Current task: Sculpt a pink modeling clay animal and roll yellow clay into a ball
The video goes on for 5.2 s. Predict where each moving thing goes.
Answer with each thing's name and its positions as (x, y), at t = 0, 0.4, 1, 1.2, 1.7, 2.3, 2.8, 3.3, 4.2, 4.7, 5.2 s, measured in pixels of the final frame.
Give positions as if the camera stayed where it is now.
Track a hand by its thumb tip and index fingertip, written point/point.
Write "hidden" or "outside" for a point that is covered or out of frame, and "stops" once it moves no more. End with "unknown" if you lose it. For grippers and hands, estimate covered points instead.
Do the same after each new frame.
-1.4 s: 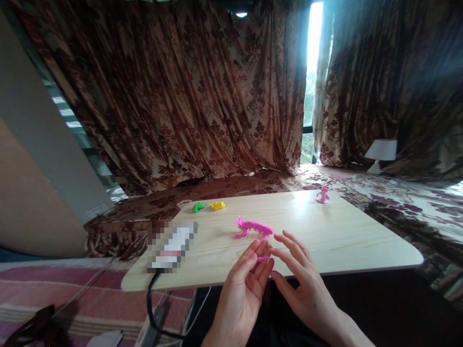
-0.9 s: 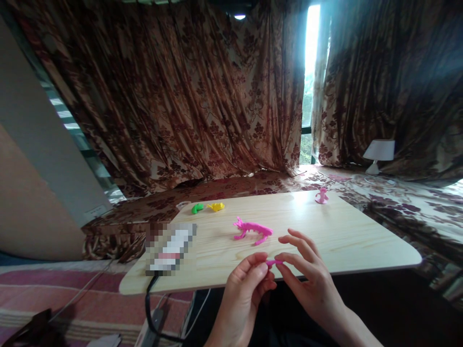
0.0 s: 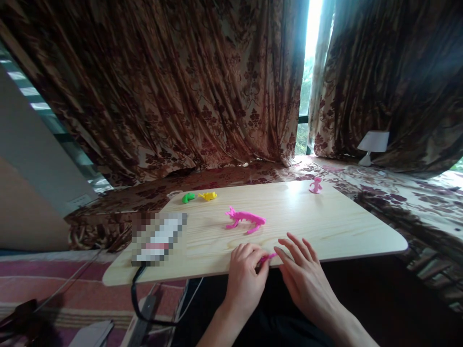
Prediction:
left hand: (268, 258)/(272, 259) (263, 261)/(266, 251) (263, 264)/(264, 245) (264, 264)/(264, 245) (265, 259)/(269, 256) (263, 258)/(268, 258) (263, 259)/(269, 259) (266, 260)/(270, 253) (267, 259)/(272, 258) (268, 259)/(272, 256) (265, 256)/(269, 257)
right hand: (285, 266)/(273, 252) (273, 276)/(269, 255) (274, 283)/(270, 255) (272, 278)/(270, 252) (281, 282)/(275, 255) (285, 280)/(277, 257) (287, 280)/(277, 255) (291, 281)/(279, 254) (284, 281)/(276, 250) (279, 280)/(276, 249) (283, 269)/(283, 240)

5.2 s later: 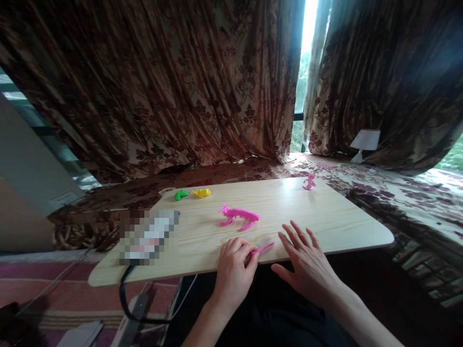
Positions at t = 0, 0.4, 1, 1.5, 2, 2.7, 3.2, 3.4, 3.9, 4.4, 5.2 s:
right hand: (274, 263)/(276, 235) (279, 276)/(274, 246) (274, 275)/(271, 245) (274, 269)/(274, 241) (272, 277)/(269, 246) (275, 273)/(274, 241) (276, 274)/(272, 245) (277, 279)/(273, 247) (273, 282)/(272, 248) (278, 273)/(276, 244) (276, 273)/(275, 246)

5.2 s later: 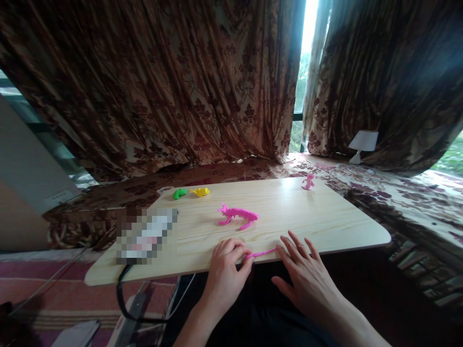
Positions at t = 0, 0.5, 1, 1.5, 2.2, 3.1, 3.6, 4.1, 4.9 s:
pink clay tail strip: (265, 254) (262, 254) (274, 257) (279, 251) (273, 258) (274, 261) (276, 256) (274, 256) (278, 259)
left hand: (251, 254)/(254, 255) (254, 257)/(256, 255) (257, 258)/(262, 253) (263, 266)/(271, 239) (259, 255)/(262, 247) (256, 253)/(263, 265) (261, 268)/(268, 242) (257, 257)/(261, 249) (257, 257)/(265, 242)
right hand: (276, 272)/(275, 245) (274, 265)/(265, 250) (274, 261)/(266, 253) (275, 254)/(270, 251) (270, 259)/(263, 253) (271, 264)/(264, 261) (274, 258)/(269, 255) stops

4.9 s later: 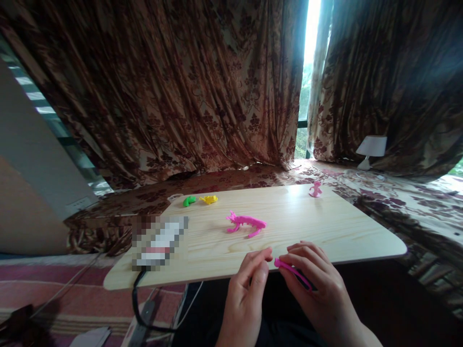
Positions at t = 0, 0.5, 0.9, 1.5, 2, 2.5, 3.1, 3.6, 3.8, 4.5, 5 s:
pink clay tail strip: (289, 268) (291, 265) (292, 267) (285, 267) (290, 267) (277, 249) (276, 249) (277, 254) (277, 249) (281, 256) (285, 255)
left hand: (268, 265)/(275, 250) (272, 276)/(277, 256) (272, 277)/(281, 269) (272, 276)/(282, 266) (272, 276)/(281, 270) (271, 249)/(274, 248) (252, 258)/(260, 250) (250, 259)/(259, 253) (251, 258)/(259, 252) (263, 255)/(269, 249) (272, 255)/(276, 254)
right hand: (284, 270)/(279, 265) (287, 271)/(282, 265) (285, 273)/(280, 271) (289, 267)/(282, 271) (286, 273)/(283, 279) (292, 258)/(281, 246) (272, 276)/(272, 253) (273, 278)/(271, 253) (272, 276)/(272, 251) (277, 283)/(275, 254) (306, 262)/(299, 243)

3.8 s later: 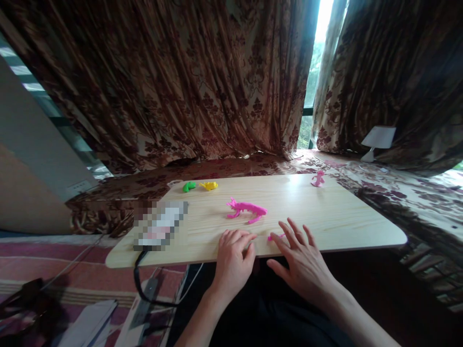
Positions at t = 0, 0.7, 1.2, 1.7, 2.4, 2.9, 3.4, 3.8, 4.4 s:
pink clay tail strip: (279, 237) (282, 243) (287, 243) (292, 239) (288, 237) (283, 206) (308, 208) stops
large pink clay animal: (247, 207) (247, 207) (247, 207) (247, 207) (247, 207) (259, 209) (259, 213) (263, 212) (265, 210)
left hand: (252, 244)/(260, 239) (265, 242)/(270, 236) (273, 242)/(277, 241) (277, 243)/(282, 239) (275, 236)/(281, 226) (266, 210)/(268, 210) (270, 210)/(278, 210) (272, 212)/(286, 210) (272, 211)/(291, 209)
right hand: (273, 263)/(273, 238) (278, 269)/(276, 242) (308, 250)/(302, 232) (295, 243)/(286, 238) (292, 237)/(284, 237) (285, 207)/(280, 209) (300, 209)/(291, 206) (300, 210)/(291, 209) (303, 214)/(295, 212)

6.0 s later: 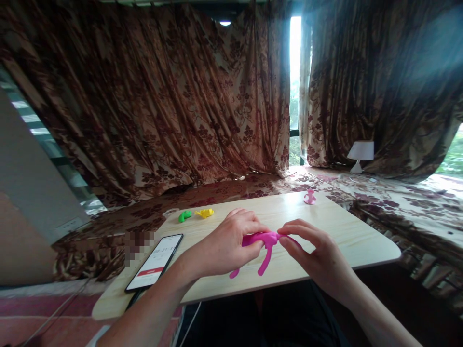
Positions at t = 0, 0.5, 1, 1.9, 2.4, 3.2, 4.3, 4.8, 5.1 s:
pink clay tail strip: (281, 235) (290, 241) (284, 234) (282, 220) (283, 220) (282, 221) (278, 219) (271, 226) (276, 228)
large pink clay animal: (255, 239) (256, 241) (250, 238) (251, 250) (248, 253) (245, 250) (245, 252) (244, 237) (247, 237)
left hand: (264, 241)/(278, 237) (265, 242)/(278, 241) (260, 238)/(272, 234) (253, 236)/(259, 226) (256, 235)/(258, 230) (253, 234)/(258, 229) (265, 227)/(265, 228) (267, 229)/(263, 229) (267, 233)/(268, 220)
right hand: (283, 242)/(280, 241) (284, 241)/(277, 235) (285, 231)/(279, 232) (267, 244)/(262, 232) (271, 239)/(265, 234) (276, 248)/(270, 246) (273, 243)/(270, 235) (292, 236)/(288, 228) (270, 231)/(267, 226)

